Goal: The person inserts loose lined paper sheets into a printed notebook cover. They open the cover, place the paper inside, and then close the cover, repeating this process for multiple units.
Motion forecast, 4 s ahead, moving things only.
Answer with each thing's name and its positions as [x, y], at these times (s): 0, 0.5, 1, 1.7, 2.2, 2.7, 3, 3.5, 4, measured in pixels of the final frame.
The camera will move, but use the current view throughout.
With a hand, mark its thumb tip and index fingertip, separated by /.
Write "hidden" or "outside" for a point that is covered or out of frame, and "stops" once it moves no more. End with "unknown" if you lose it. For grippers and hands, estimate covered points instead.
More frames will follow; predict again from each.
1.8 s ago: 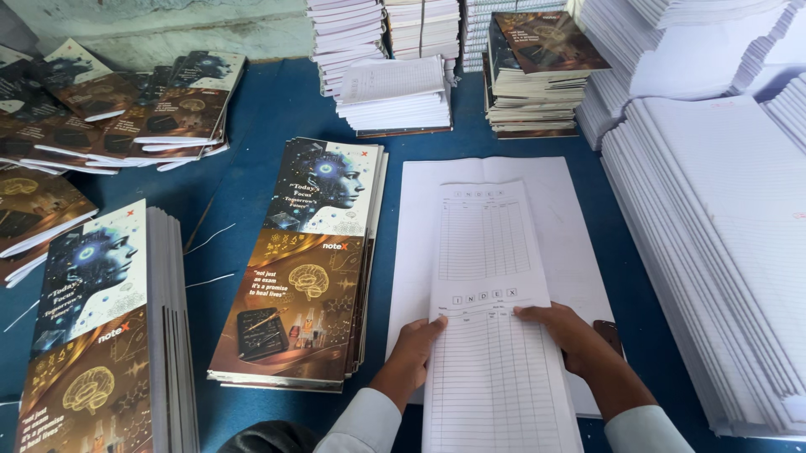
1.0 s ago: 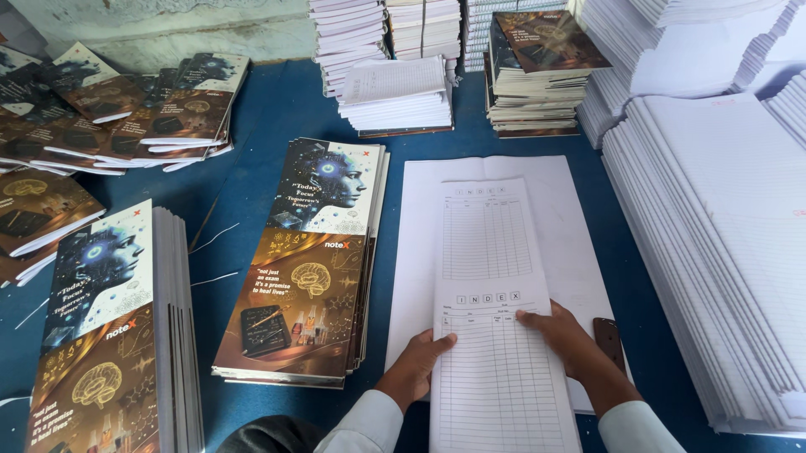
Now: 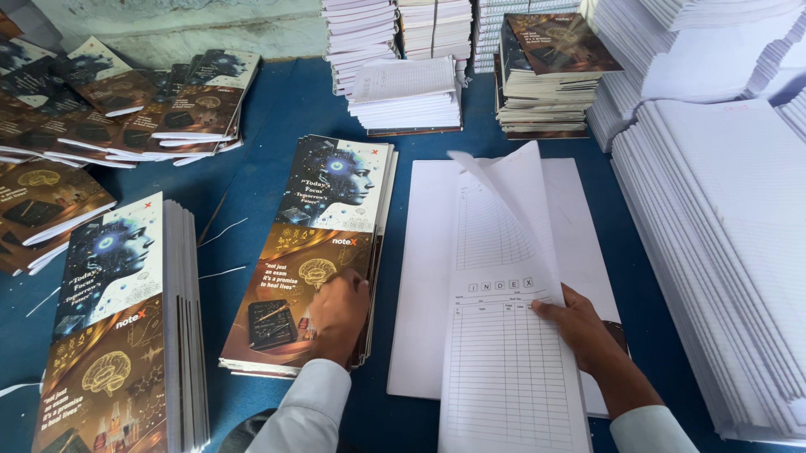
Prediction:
lined paper bundle with index page: [508, 306] [510, 299] [508, 291] [519, 282] [531, 292] [533, 291] [534, 288] [534, 284] [540, 306]
printed noteX notebook cover: [315, 247] [313, 247] [325, 242] [400, 258] [452, 280] [459, 288] [458, 287] [466, 288] [474, 307]
left hand: [370, 284]/[360, 283] [365, 299]/[343, 287] [362, 275]/[358, 281] [423, 290]/[418, 298] [481, 322]/[469, 330] [437, 305]/[409, 289] [445, 311]/[408, 291] [466, 323]/[425, 296] [436, 307]/[417, 295]
right hand: [535, 305]/[538, 293] [542, 300]/[545, 292] [544, 295]/[544, 289] [553, 288]/[554, 283] [543, 296]/[545, 288] [541, 297]/[542, 286] [540, 297]/[540, 288] [536, 297]/[534, 287] [533, 314]/[534, 305]

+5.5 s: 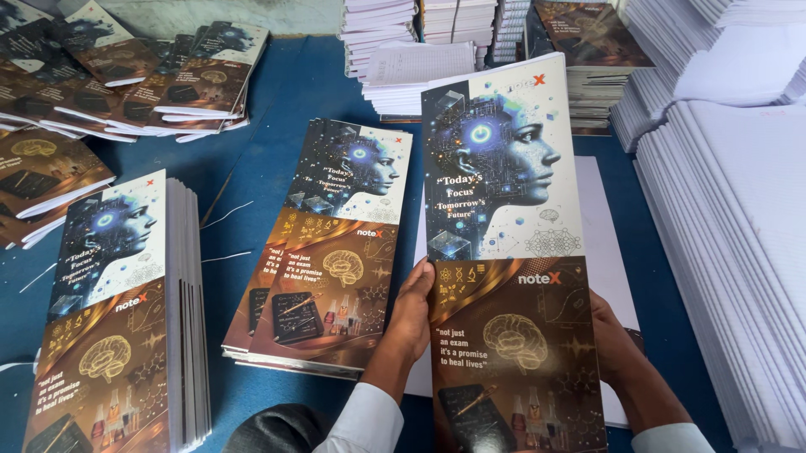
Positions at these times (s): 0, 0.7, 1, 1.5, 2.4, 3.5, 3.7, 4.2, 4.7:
printed noteX notebook cover: [509, 267] [508, 267] [507, 266] [505, 266] [507, 261] [498, 265] [490, 257] [499, 252] [517, 268]
left hand: [426, 266]/[445, 254] [426, 264]/[439, 256] [424, 262]/[439, 252] [423, 262]/[434, 253] [432, 261]/[442, 255] [449, 272]/[450, 265] [441, 268]/[440, 261] [453, 273]/[453, 257] [469, 281]/[469, 268]
right hand: [555, 308]/[543, 297] [556, 312]/[544, 299] [558, 312]/[546, 300] [559, 312]/[547, 303] [555, 317]/[546, 302] [551, 314]/[539, 297] [546, 327]/[535, 320] [587, 294]/[571, 291] [570, 277]/[566, 247]

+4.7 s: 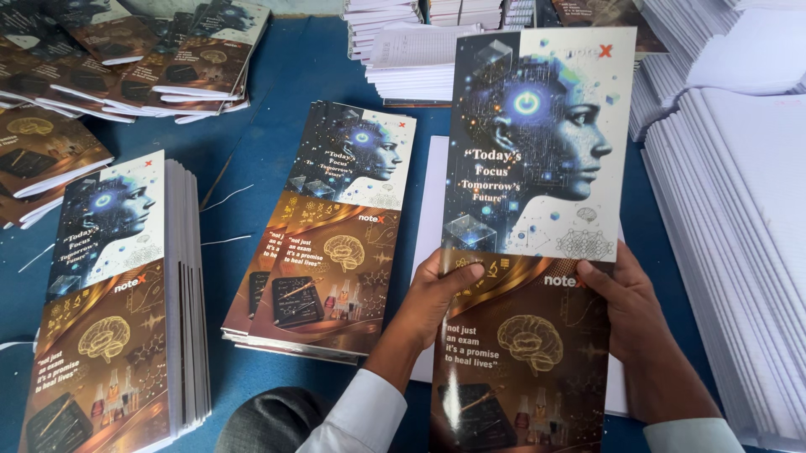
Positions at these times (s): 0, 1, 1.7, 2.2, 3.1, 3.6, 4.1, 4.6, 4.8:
printed noteX notebook cover: [529, 255] [267, 189] [90, 268] [134, 297] [142, 296] [143, 298] [137, 292] [126, 290] [126, 290]
left hand: [480, 267]/[480, 254] [109, 254]/[77, 196] outside [7, 329]/outside [37, 324]/[26, 321] [51, 327]/[34, 329] [38, 310]/outside [228, 265]/[215, 224] [322, 276]/[314, 229]
right hand: [583, 264]/[579, 234] [239, 183]/[239, 152] [71, 316]/[95, 270] [118, 338]/[134, 303] [125, 335]/[152, 306] [107, 341]/[153, 303] [153, 290]/[185, 249] [403, 259]/[418, 220] [483, 291]/[499, 249]

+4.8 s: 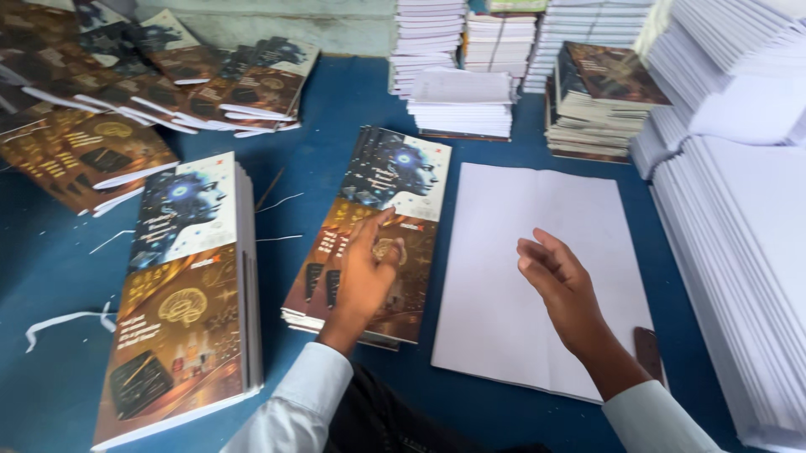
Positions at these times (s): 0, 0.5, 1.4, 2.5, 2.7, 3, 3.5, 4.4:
left hand: [396, 244]/[393, 208] [476, 296]/[472, 278] [477, 303]/[461, 293] [499, 303]/[486, 304] [504, 303]/[482, 303] stops
right hand: [524, 263]/[534, 235] [568, 314]/[574, 293] [521, 368]/[525, 334] [520, 344]/[518, 352] [518, 343]/[516, 350] stops

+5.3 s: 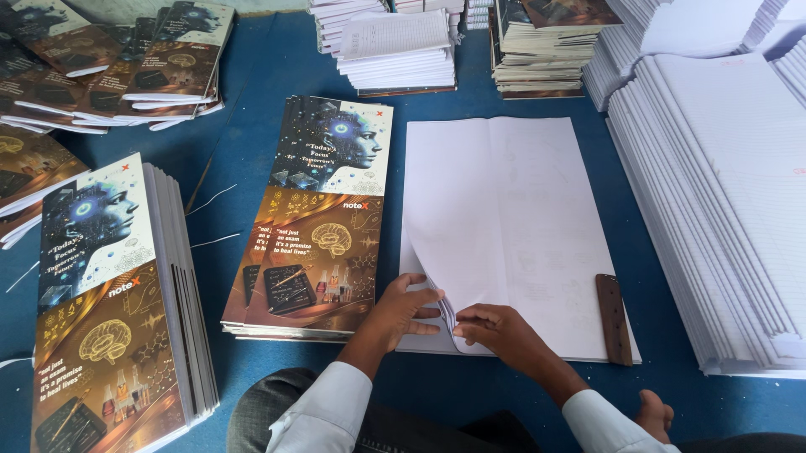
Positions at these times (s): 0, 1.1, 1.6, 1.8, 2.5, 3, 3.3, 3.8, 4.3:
large white folded index sheet: [506, 228] [505, 227] [505, 227] [504, 226] [491, 219] [492, 224] [490, 227] [494, 229] [471, 227]
left hand: [443, 290]/[425, 280] [434, 256]/[421, 274] [420, 273]/[417, 261] [419, 269]/[418, 256] [396, 253]/[395, 240] [400, 272]/[391, 254] [411, 267]/[386, 248] [414, 260]/[406, 242] [418, 255]/[414, 233]
right hand: [455, 330]/[456, 327] [465, 316]/[467, 324] [548, 295]/[561, 284] [593, 302]/[617, 298] [603, 300]/[625, 295] [558, 312]/[568, 290] [553, 317]/[562, 290] [588, 264]/[603, 246] [735, 227]/[775, 205]

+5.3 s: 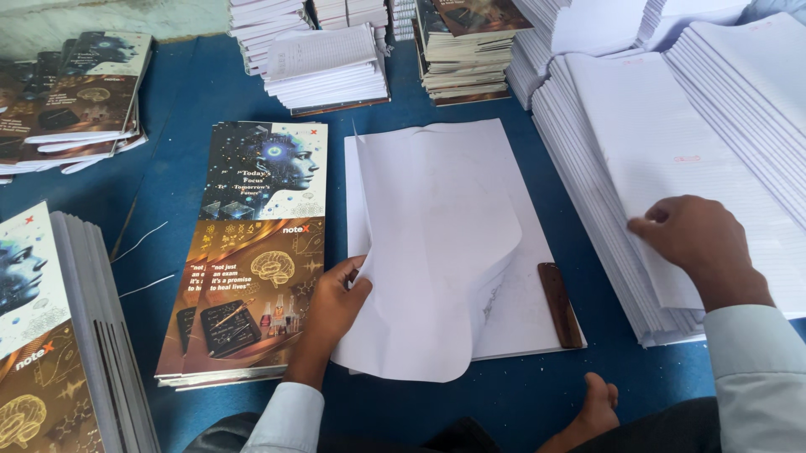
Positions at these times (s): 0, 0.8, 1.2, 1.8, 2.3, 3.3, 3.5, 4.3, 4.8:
large white folded index sheet: [426, 249] [421, 249] [421, 247] [426, 253] [417, 252] [402, 251] [402, 251] [394, 249] [413, 243]
folded lined paper bundle: [661, 170] [650, 178] [656, 177] [577, 163] [506, 182] [467, 232] [464, 235] [453, 228] [470, 231]
left hand: [367, 280]/[373, 257] [366, 276]/[371, 253] [365, 272]/[371, 248] [396, 290]/[398, 260] [376, 274]/[376, 245] [387, 274]/[389, 248] [386, 273]/[391, 250] [391, 268]/[398, 249] [397, 263]/[380, 259]
right hand: [635, 228]/[665, 220] [670, 208]/[732, 222] [696, 209]/[712, 225] [611, 179]/[613, 172] [549, 208]/[551, 195] [512, 241]/[514, 225] [505, 242]/[506, 227] [487, 239]/[490, 225] [492, 250]/[499, 240]

